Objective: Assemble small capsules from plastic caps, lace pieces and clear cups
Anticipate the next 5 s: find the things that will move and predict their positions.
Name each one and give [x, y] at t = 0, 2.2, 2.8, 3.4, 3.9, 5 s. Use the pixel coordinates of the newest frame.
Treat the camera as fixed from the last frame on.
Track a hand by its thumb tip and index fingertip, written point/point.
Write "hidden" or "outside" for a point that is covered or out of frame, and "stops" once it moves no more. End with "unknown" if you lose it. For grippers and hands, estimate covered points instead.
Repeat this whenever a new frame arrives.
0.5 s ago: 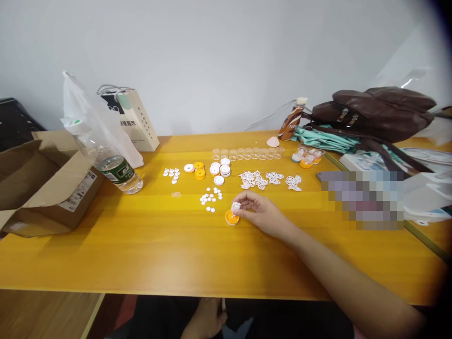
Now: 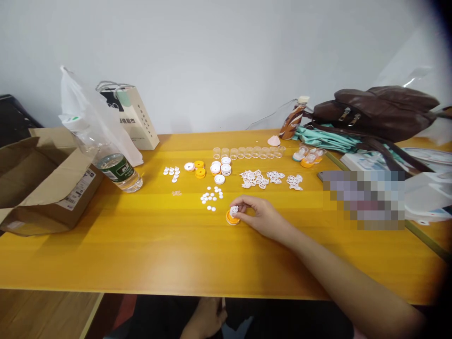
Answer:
white lace piece: [234, 211] [234, 210] [234, 208] [234, 204] [235, 202] [231, 198]
orange and white capsule base: [232, 218] [232, 218] [236, 211] [234, 208] [235, 207] [239, 202]
clear plastic cup: [217, 153] [217, 153] [217, 153] [217, 152] [233, 197] [228, 198]
left hand: [223, 313]/[228, 291] [223, 315]/[229, 287] [210, 216]/[216, 213] [218, 152]/[216, 147] [232, 208]/[236, 198] [229, 205]/[228, 188]
right hand: [235, 213]/[232, 211] [235, 213]/[234, 215] [237, 216]/[231, 208] [235, 214]/[229, 192] [233, 213]/[234, 209] [235, 211]/[236, 197]

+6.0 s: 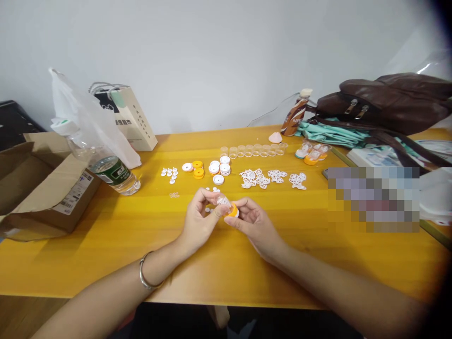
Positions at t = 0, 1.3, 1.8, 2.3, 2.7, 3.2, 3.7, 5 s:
left hand: [226, 203]/[219, 198] [221, 200]/[227, 193] [219, 199]/[230, 189] [220, 202]/[230, 189] [223, 206]/[221, 185] [214, 192]/[217, 189] [221, 201]/[229, 194] [219, 204]/[218, 181]
right hand: [226, 218]/[233, 209] [231, 215]/[230, 212] [232, 213]/[233, 210] [234, 212]/[227, 209] [233, 213]/[229, 209] [234, 209]/[231, 205] [234, 211]/[229, 206] [231, 216]/[230, 209]

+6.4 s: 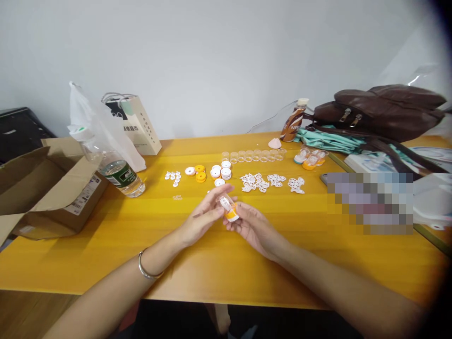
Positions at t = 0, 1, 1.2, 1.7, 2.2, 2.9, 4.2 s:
orange and white capsule base: [232, 214] [233, 212] [233, 212] [233, 215] [231, 210] [287, 165] hidden
clear plastic cup: [225, 202] [226, 202] [228, 203] [228, 204] [228, 200] [289, 159] hidden
left hand: [226, 207]/[231, 190] [233, 218]/[236, 206] [234, 219]/[235, 206] [233, 219]/[237, 213] [231, 213]/[240, 200] [250, 280]/[265, 247] [250, 280]/[265, 248]
right hand: [235, 209]/[229, 209] [232, 218]/[242, 213] [232, 217]/[243, 212] [238, 216]/[240, 209] [238, 210]/[235, 199] [277, 162]/[290, 157] [293, 151]/[298, 144]

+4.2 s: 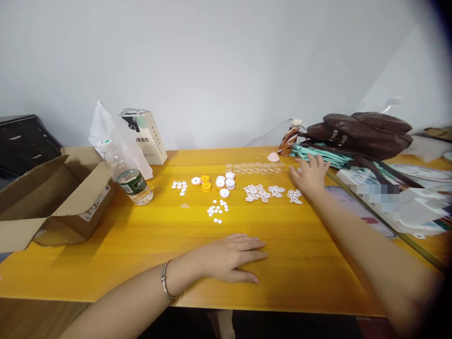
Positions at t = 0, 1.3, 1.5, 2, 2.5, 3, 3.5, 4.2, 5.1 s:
small white disc with peg: [182, 193] [220, 206] [240, 233] [237, 230] [237, 230] [237, 230] [237, 230] hidden hidden
orange plastic cap: [206, 186] [206, 186] [206, 186] [206, 186] [206, 186] [207, 188] [206, 188] [236, 228] [239, 227]
left hand: [259, 285]/[271, 254] [219, 206]/[220, 207] [247, 237]/[246, 235] [242, 236]/[239, 232] [205, 190]/[207, 189] [207, 192]/[206, 193] [208, 192]/[208, 189] [236, 224]/[234, 223] [237, 224]/[236, 224]
right hand: [291, 166]/[295, 160] [257, 210]/[253, 210] [256, 211]/[253, 211] [256, 212]/[253, 213] [256, 212]/[253, 214] [255, 213]/[253, 214] [255, 213]/[253, 214] [247, 239]/[241, 219] [245, 235]/[238, 220]

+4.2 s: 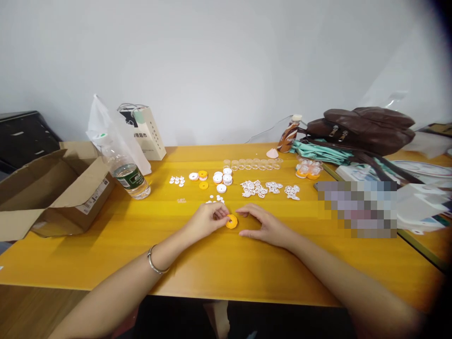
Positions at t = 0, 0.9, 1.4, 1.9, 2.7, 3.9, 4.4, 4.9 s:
tiny clear plastic piece: hidden hidden hidden hidden hidden [184, 199] [185, 199] [200, 195]
left hand: [231, 218]/[230, 217] [232, 218]/[231, 218] [223, 226]/[215, 207] [216, 203]/[211, 196] [184, 199]/[183, 199] [181, 200]/[182, 199] [183, 199]/[183, 198] [197, 197]/[200, 198]
right hand: [242, 232]/[237, 213] [240, 229]/[234, 214] [236, 228]/[233, 218] [236, 223]/[231, 214] stops

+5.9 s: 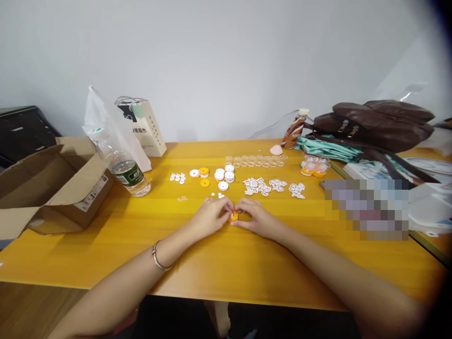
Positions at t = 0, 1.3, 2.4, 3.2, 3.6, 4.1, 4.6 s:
left hand: [229, 214]/[233, 212] [233, 216]/[236, 217] [228, 217]/[235, 215] [228, 221]/[234, 218] [230, 223]/[233, 221] [205, 202]/[208, 199] [212, 202]/[214, 201]
right hand: [232, 223]/[231, 215] [232, 224]/[231, 215] [236, 218]/[236, 215] [236, 219]/[236, 221] [236, 222]/[234, 224] [236, 221]/[234, 218] [236, 221]/[234, 216]

